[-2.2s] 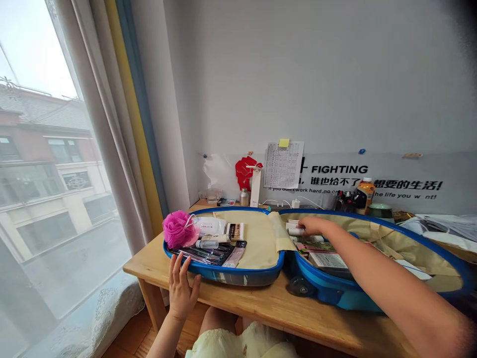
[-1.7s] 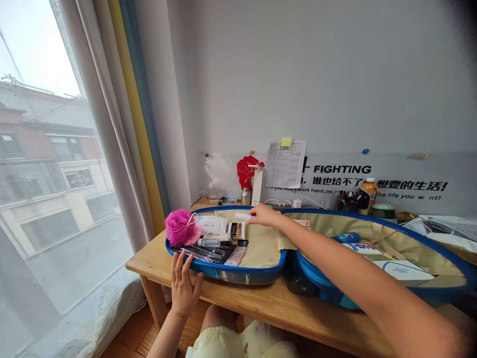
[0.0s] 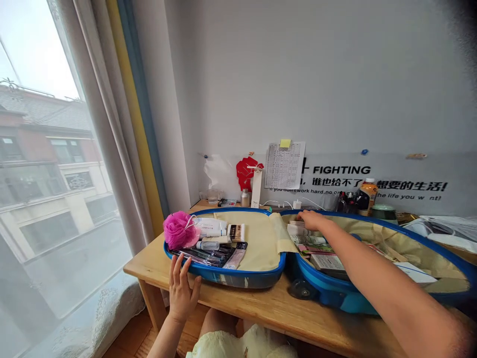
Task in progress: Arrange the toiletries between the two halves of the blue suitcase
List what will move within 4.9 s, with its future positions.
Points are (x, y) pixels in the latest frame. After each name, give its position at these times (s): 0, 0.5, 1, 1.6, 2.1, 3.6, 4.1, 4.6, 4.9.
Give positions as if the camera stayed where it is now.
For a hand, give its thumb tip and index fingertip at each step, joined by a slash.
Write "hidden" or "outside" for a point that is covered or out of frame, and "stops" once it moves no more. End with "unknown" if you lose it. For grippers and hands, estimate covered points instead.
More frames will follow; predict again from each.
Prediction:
slim white stick with peach end: (297, 223) (297, 220) (247, 237) (242, 243) stops
small white bottle with dark band: (296, 231) (296, 231) (296, 231) (296, 231) (296, 231) (236, 230) (238, 234) stops
right hand: (296, 224)/(297, 220) (296, 220)/(299, 218) (246, 234)/(248, 235) (255, 218)/(256, 215) (293, 230)/(294, 227) (237, 229)/(238, 226) (244, 220)/(245, 219) (297, 229)/(299, 227) (296, 241)/(297, 239)

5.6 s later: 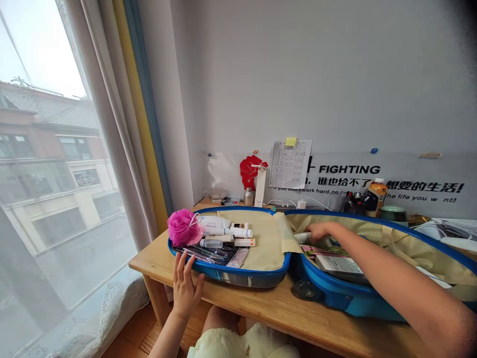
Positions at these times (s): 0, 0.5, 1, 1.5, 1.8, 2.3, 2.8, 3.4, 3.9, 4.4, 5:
white spray can with green print: (306, 237) (264, 209) (212, 234) (209, 247) stops
small clear spray bottle: hidden hidden hidden hidden hidden hidden (318, 244) (312, 230) (246, 210) (212, 220) (222, 223)
right hand: (302, 238)/(304, 237) (270, 213)/(263, 206) (215, 242)/(208, 228) (216, 244)/(213, 232) (261, 205)/(262, 206) (306, 235)/(307, 235) (306, 224)/(307, 222) (314, 227)/(317, 230) (252, 215)/(248, 207) (218, 224)/(217, 220) (300, 231)/(304, 233)

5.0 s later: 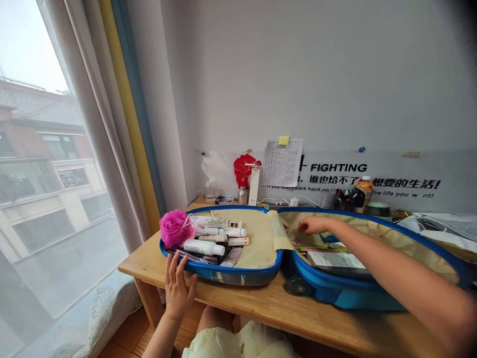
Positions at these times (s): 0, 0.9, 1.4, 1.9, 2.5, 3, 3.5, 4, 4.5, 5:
toothbrush in green-ended packet: (309, 247) (308, 244) (303, 208) (213, 233) (215, 238) stops
toothbrush in green-ended packet: hidden hidden (313, 249) (313, 249) (313, 249) (313, 249) (311, 245) (269, 212) (211, 230) (210, 233)
right hand: (293, 228)/(296, 230) (300, 244)/(301, 242) (293, 207)/(292, 214) (219, 233)/(218, 229) (247, 212)/(248, 211) unknown

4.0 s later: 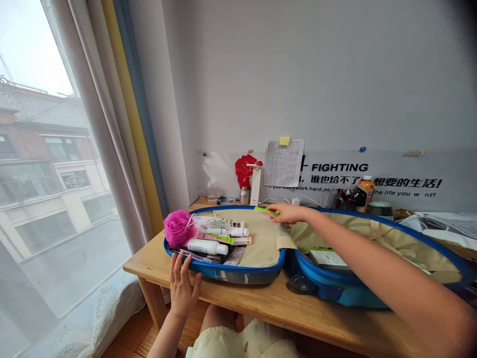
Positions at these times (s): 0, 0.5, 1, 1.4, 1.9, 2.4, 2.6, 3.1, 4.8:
toothbrush in green-ended packet: (271, 212) (214, 230) (213, 233) (213, 233) (213, 233) (213, 233) (213, 233) hidden hidden
toothbrush in green-ended packet: hidden hidden hidden (312, 250) (313, 247) (316, 231) (309, 205) (217, 224) (213, 229)
right hand: (270, 222)/(265, 213) (212, 234)/(211, 229) (250, 213)/(251, 213) (302, 240)/(306, 241) (311, 253)/(311, 248) (306, 236)/(309, 234) (295, 213)/(296, 207) (220, 229)/(219, 224) (326, 225)/(328, 221)

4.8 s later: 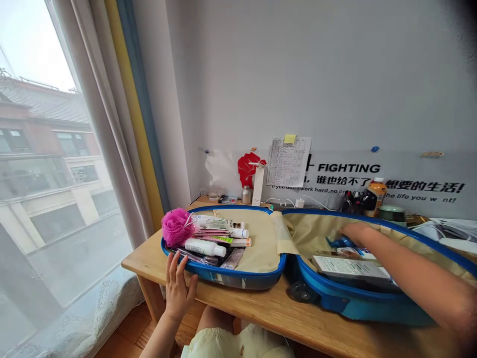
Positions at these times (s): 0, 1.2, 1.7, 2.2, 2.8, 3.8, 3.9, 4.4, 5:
blue pump bottle: (343, 243) (241, 245) stops
right hand: (332, 229)/(334, 225) (245, 255)/(241, 243) (265, 217)/(263, 214) unknown

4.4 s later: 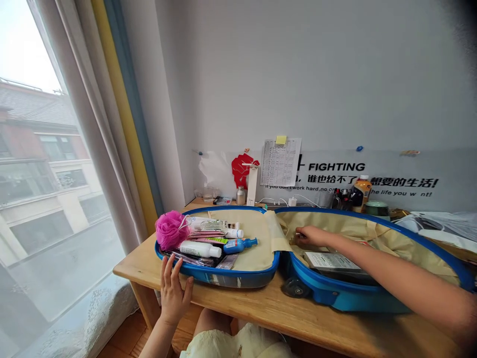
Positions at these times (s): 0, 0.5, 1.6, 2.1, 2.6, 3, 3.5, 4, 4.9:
small pink clip: (297, 235) (299, 231) (237, 247) (233, 256) stops
toothpaste tube with blue lettering: (351, 249) (351, 249) (351, 249) (351, 249) (344, 246) (342, 245) (293, 207) (228, 216) (239, 216)
right hand: (295, 241)/(298, 238) (296, 234)/(301, 235) (240, 248)/(240, 246) (327, 234)/(329, 231) (327, 241)/(329, 238) (331, 249)/(331, 245) (289, 212)/(279, 198) (227, 218)/(228, 214) (346, 247)/(335, 240)

